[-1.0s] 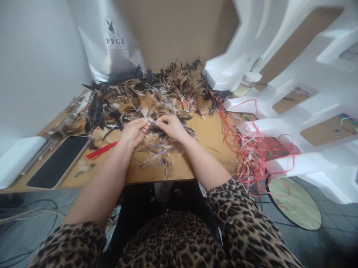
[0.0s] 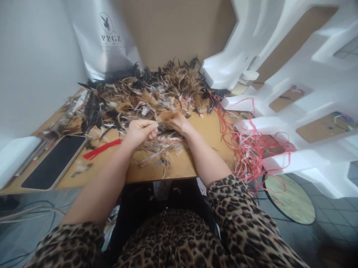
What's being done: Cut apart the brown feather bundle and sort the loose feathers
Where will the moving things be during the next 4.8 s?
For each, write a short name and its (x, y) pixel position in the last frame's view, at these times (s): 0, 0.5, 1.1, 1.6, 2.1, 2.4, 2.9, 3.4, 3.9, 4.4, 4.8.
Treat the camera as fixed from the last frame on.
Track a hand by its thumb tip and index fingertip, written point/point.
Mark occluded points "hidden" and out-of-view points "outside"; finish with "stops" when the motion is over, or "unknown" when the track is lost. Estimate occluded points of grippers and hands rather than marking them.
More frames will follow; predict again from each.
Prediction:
fan-shaped brown feather bundle: (166, 119) (154, 122) (153, 108) (153, 108) (155, 108) (156, 111) (156, 110) (155, 113) stops
left hand: (157, 126)/(157, 129) (153, 129)/(154, 131) (154, 127)/(153, 126) (156, 127)/(152, 126) (156, 126)/(157, 126) (155, 126)/(153, 129) (152, 121)/(153, 123) (155, 124)/(155, 124) (159, 130)/(157, 129) (157, 127)/(155, 127) (155, 126)/(153, 125)
right hand: (159, 120)/(160, 122) (153, 126)/(154, 129) (153, 121)/(155, 121) (154, 122)/(155, 123) (155, 119)/(159, 121) (156, 120)/(161, 122) (153, 121)/(162, 124) (159, 125)/(156, 122) (154, 124)/(153, 120) (159, 125)/(155, 123) (158, 125)/(157, 127)

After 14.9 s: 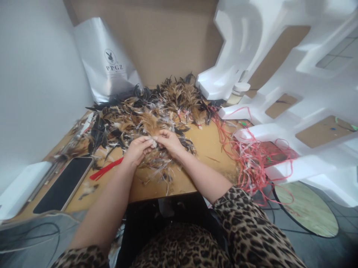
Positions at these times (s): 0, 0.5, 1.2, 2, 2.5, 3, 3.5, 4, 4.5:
fan-shaped brown feather bundle: (152, 127) (154, 131) (153, 130) (152, 131) (152, 133) (152, 130) (203, 109) (211, 111) (212, 112)
left hand: (154, 141)/(153, 141) (157, 143)/(153, 144) (155, 141)/(150, 139) (157, 142)/(152, 142) (155, 143)/(150, 142) (152, 140)/(149, 141) (147, 137)/(147, 136) stops
right hand: (153, 137)/(156, 137) (155, 137)/(159, 140) (155, 137)/(158, 138) (156, 137)/(158, 140) (155, 137)/(157, 141) (149, 142)/(153, 143) (203, 116)/(202, 120) (211, 120)/(209, 123) (214, 121)/(213, 120)

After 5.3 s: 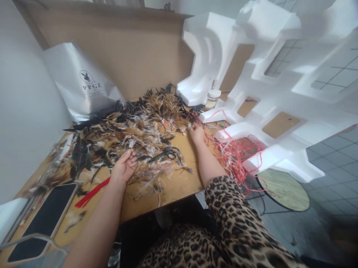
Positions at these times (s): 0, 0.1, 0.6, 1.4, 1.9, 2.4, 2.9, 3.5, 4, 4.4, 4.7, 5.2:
left hand: (132, 152)/(132, 151) (132, 152)/(132, 151) (130, 152)/(130, 151) (119, 150)/(119, 150) (116, 149)/(118, 149) (115, 149)/(117, 150) (102, 150)/(105, 151) (112, 148)/(113, 150) (122, 150)/(123, 151) (130, 152)/(130, 154) (124, 152)/(121, 153) (122, 151)/(119, 151)
right hand: (191, 128)/(191, 130) (191, 129)/(191, 130) (191, 127)/(190, 125) (150, 140)/(148, 141) (125, 148)/(124, 148) (141, 140)/(140, 140) (135, 154)/(130, 152) (133, 149)/(130, 149) (137, 145)/(135, 147) (132, 147)/(131, 149) (139, 144)/(137, 145) (137, 148)/(137, 149)

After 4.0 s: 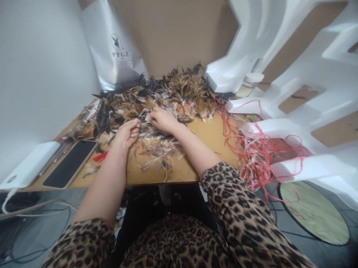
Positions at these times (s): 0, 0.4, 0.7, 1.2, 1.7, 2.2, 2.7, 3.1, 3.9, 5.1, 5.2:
small tuft of brown and white feathers: (142, 117) (145, 119) (137, 113) (135, 113) (144, 117) (143, 115) (145, 115) (144, 115) (136, 112) (145, 116) (145, 116)
left hand: (138, 121)/(139, 122) (145, 124)/(145, 126) (140, 122)/(137, 122) (138, 120)/(135, 121) (141, 124)/(140, 123) (142, 122)/(139, 120) (144, 123)/(142, 121) (146, 125)/(146, 123) (140, 121)/(138, 120) (145, 127)/(144, 125) (146, 127)/(144, 125)
right hand: (153, 119)/(151, 121) (148, 119)/(147, 121) (155, 119)/(153, 120) (152, 122)/(152, 124) (148, 116)/(148, 118) (148, 111)/(151, 117) (145, 115)/(148, 118) (143, 117)/(147, 120) (157, 120)/(153, 120) (152, 115)/(151, 117) (152, 115)/(149, 116)

